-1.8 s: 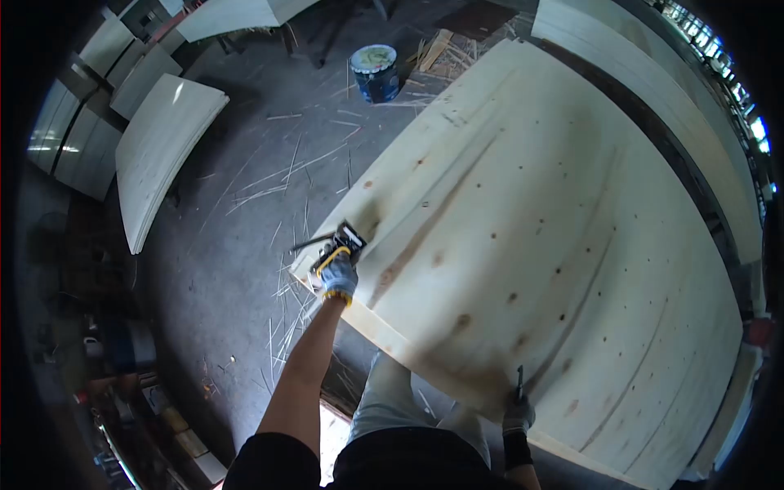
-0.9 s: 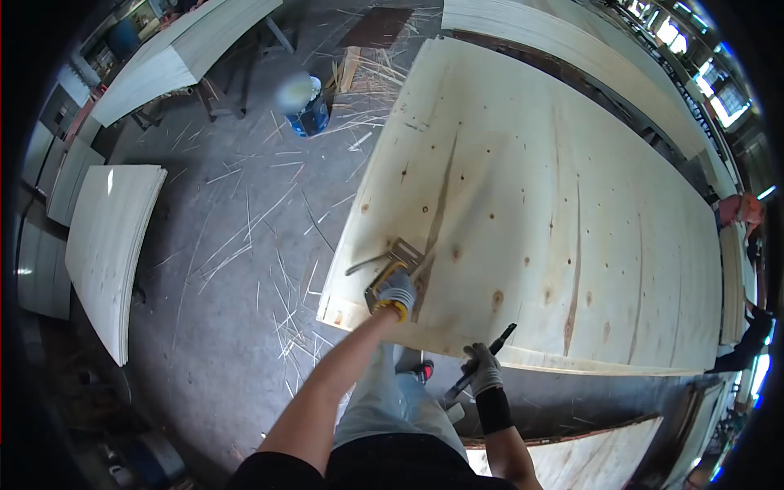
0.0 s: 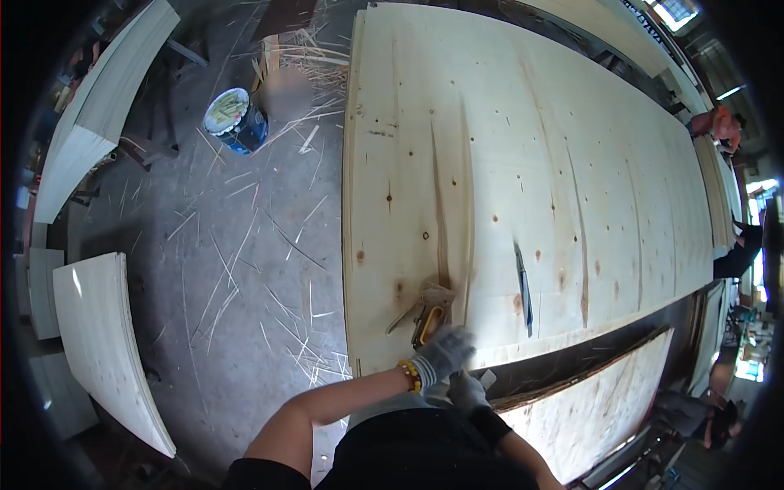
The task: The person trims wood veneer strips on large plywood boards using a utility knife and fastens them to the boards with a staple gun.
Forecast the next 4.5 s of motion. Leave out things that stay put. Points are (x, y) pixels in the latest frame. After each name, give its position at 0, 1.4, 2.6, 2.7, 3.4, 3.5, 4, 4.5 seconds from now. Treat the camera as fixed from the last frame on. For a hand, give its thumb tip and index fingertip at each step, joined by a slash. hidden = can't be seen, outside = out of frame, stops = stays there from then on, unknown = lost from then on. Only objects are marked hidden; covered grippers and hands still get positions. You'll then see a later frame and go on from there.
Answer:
metal staple gun with yellow grip: (429, 316) hidden (274, 360) (228, 365) (156, 255) (154, 227) (222, 21) outside
dark utility knife: (524, 292) (524, 292) (534, 274) (529, 280) (439, 204) (417, 126) (389, 34) hidden
long tapered veneer strip: (458, 227) (310, 139) (239, 256) (194, 260) (113, 168) (118, 138) outside outside
left hand: (460, 362)/(473, 350) (413, 226)/(403, 222) (286, 379)/(286, 373) (239, 378)/(240, 371) (166, 247)/(165, 251) (164, 221)/(163, 225) (232, 21)/(230, 23) outside
right hand: (447, 383)/(454, 375) (430, 244)/(444, 236) (509, 304)/(523, 301) (498, 304)/(509, 306) (380, 160)/(383, 165) (360, 88)/(362, 91) (362, 4)/(369, 2) outside

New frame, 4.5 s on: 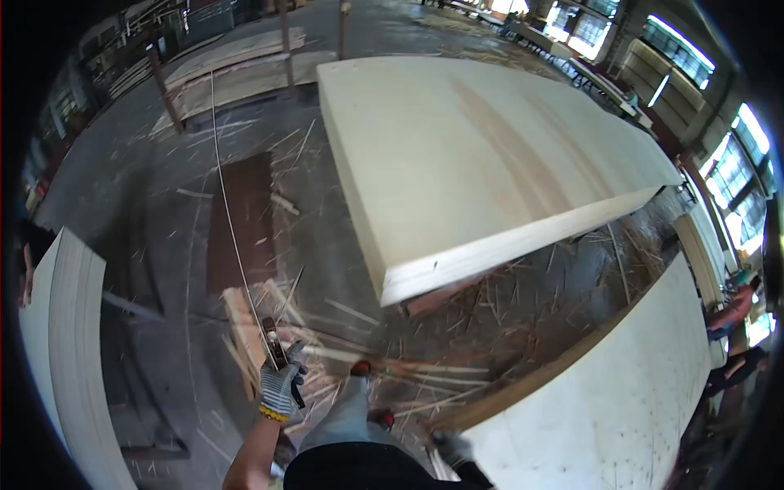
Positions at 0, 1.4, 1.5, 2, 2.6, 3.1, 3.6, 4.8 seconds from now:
metal staple gun with yellow grip: (278, 353) (467, 180) (466, 179) (473, 181) (473, 178) (481, 183) (481, 183) (469, 193)
dark utility knife: hidden (578, 182) (563, 183) (552, 196) (544, 200) (552, 154) (541, 160) (607, 191)
long tapered veneer strip: (232, 227) (536, 130) (536, 130) (536, 130) (536, 130) (536, 130) (536, 130) (547, 162)
left hand: (298, 366)/(296, 352) (490, 197)/(464, 182) (485, 192)/(464, 181) (484, 184)/(474, 183) (484, 187)/(476, 183) (552, 204)/(541, 207) (540, 194)/(537, 198) (480, 202)/(474, 196)
right hand: (435, 439)/(442, 436) (575, 191)/(574, 190) (566, 191)/(564, 192) (554, 203)/(557, 206) (537, 218)/(533, 214) (547, 153)/(547, 158) (548, 145)/(543, 152) (604, 205)/(606, 208)

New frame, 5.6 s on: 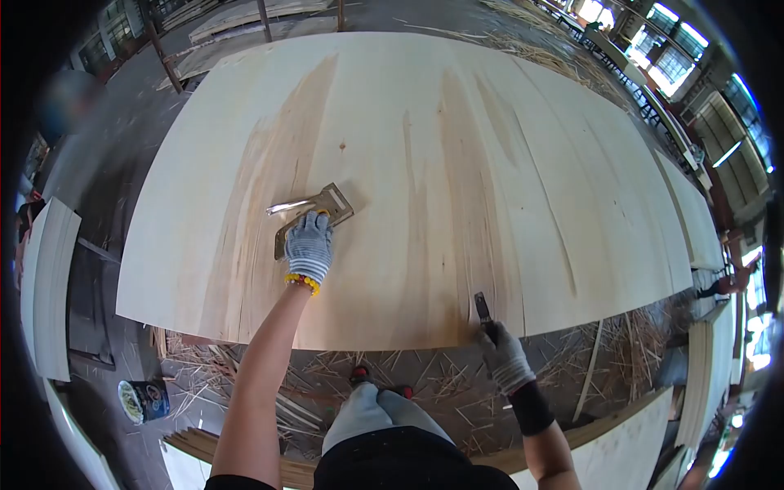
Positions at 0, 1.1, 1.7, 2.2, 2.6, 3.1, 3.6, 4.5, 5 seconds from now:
metal staple gun with yellow grip: (312, 217) (332, 254) stops
dark utility knife: (488, 322) (527, 269) (569, 277) (520, 166) (489, 113) (488, 139) (534, 194) (502, 136) (487, 117)
left hand: (328, 228)/(322, 216) (439, 338)/(433, 310) (471, 338)/(474, 329) (469, 325)/(465, 322) (464, 110)/(465, 102) (472, 134)/(484, 127) (488, 177)/(487, 168) (486, 130)/(471, 114) (487, 132)/(471, 114)
right hand: (482, 335)/(485, 334) (523, 282)/(521, 283) (571, 285)/(578, 291) (516, 160)/(516, 167) (484, 105)/(485, 113) (487, 150)/(493, 152) (528, 193)/(531, 201) (502, 121)/(498, 134) (476, 114)/(480, 119)

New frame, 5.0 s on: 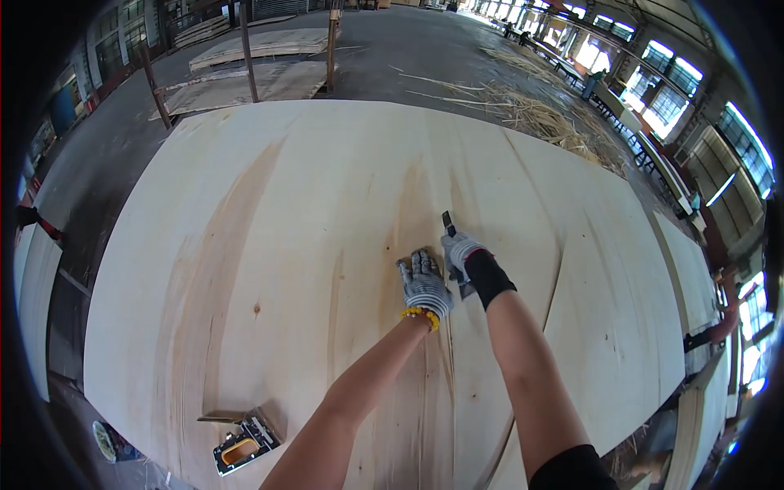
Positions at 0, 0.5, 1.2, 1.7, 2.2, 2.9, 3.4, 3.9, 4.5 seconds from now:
metal staple gun with yellow grip: (245, 442) (245, 442) (245, 442) (245, 442) (245, 442) (251, 465) outside outside outside
dark utility knife: (456, 249) (484, 379) (469, 440) (454, 459) outside outside outside outside outside
thin veneer sliver: (446, 343) (375, 324) (463, 342) (477, 359) outside outside outside outside hidden
left hand: (447, 288)/(430, 256) (375, 335)/(381, 339) (474, 255)/(482, 263) (492, 254)/(512, 272) outside (273, 482)/(246, 453) outside outside outside
right hand: (441, 244)/(447, 251) (484, 361)/(480, 368) (461, 441)/(467, 441) (449, 473)/(459, 470) outside outside outside outside outside

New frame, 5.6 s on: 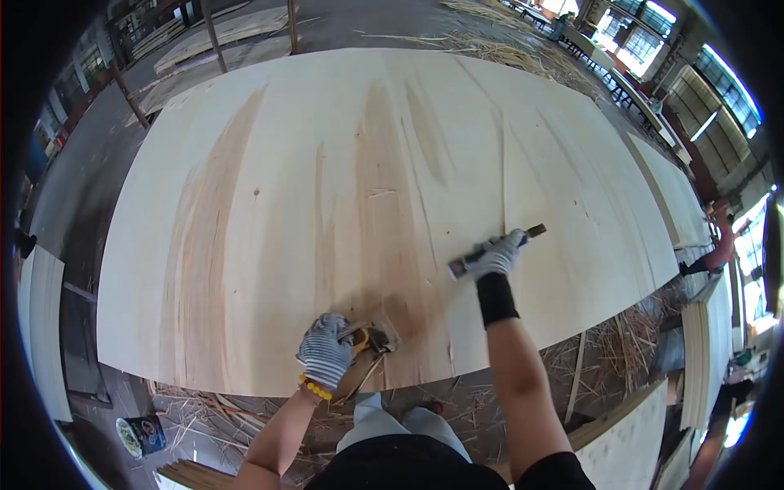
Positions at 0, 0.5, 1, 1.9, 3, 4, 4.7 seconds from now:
metal staple gun with yellow grip: (365, 343) (354, 343) (528, 293) (598, 262) (598, 262) (573, 202) (584, 197)
dark utility knife: (496, 250) (559, 307) (613, 300) (646, 223) (620, 210) (652, 253) (654, 248)
long tapered veneer strip: (510, 190) (555, 223) (544, 229) (544, 214) (578, 182) (631, 208) (636, 204)
left hand: (347, 336)/(343, 326) (331, 332)/(325, 330) (507, 276)/(504, 273) (587, 236)/(581, 233) (617, 237)/(610, 231) (580, 208)/(566, 200) (586, 203)/(575, 205)
right hand: (522, 229)/(505, 240) (561, 313)/(575, 297) (612, 310)/(617, 306) (642, 216)/(643, 224) (617, 220)/(609, 223) (648, 254)/(641, 254) (650, 249)/(648, 253)

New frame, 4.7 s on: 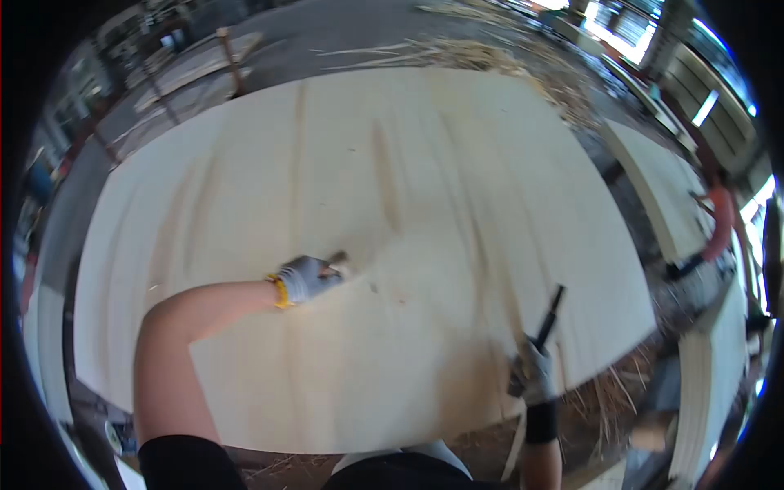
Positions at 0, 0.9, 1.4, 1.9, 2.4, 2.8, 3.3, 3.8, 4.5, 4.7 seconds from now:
metal staple gun with yellow grip: (326, 271) (488, 362) (544, 344) (638, 290) (602, 187) (551, 163) (570, 138) (555, 114) (545, 110) (545, 111)
dark utility knife: (540, 338) (602, 320) (636, 344) (664, 304) (670, 230) (621, 157) (547, 103) (472, 59) (435, 90) (451, 128)
long tapered veneer strip: (492, 257) (571, 270) (603, 269) (632, 243) (596, 155) (532, 133) (537, 117) (537, 117) (543, 133) (548, 140)
left hand: (338, 279)/(322, 283) (474, 368)/(464, 360) (541, 350)/(531, 354) (638, 283)/(634, 288) (598, 167)/(599, 173) (543, 150)/(541, 155) (559, 136)/(559, 142) (541, 120)/(552, 124) (533, 123)/(548, 125) (532, 124)/(547, 125)
right hand: (526, 342)/(522, 347) (597, 333)/(594, 338) (629, 361)/(625, 355) (667, 310)/(663, 304) (671, 231)/(668, 231) (623, 158)/(621, 160) (553, 103)/(548, 104) (480, 59)/(476, 61) (436, 85)/(430, 90) (450, 125)/(445, 130)

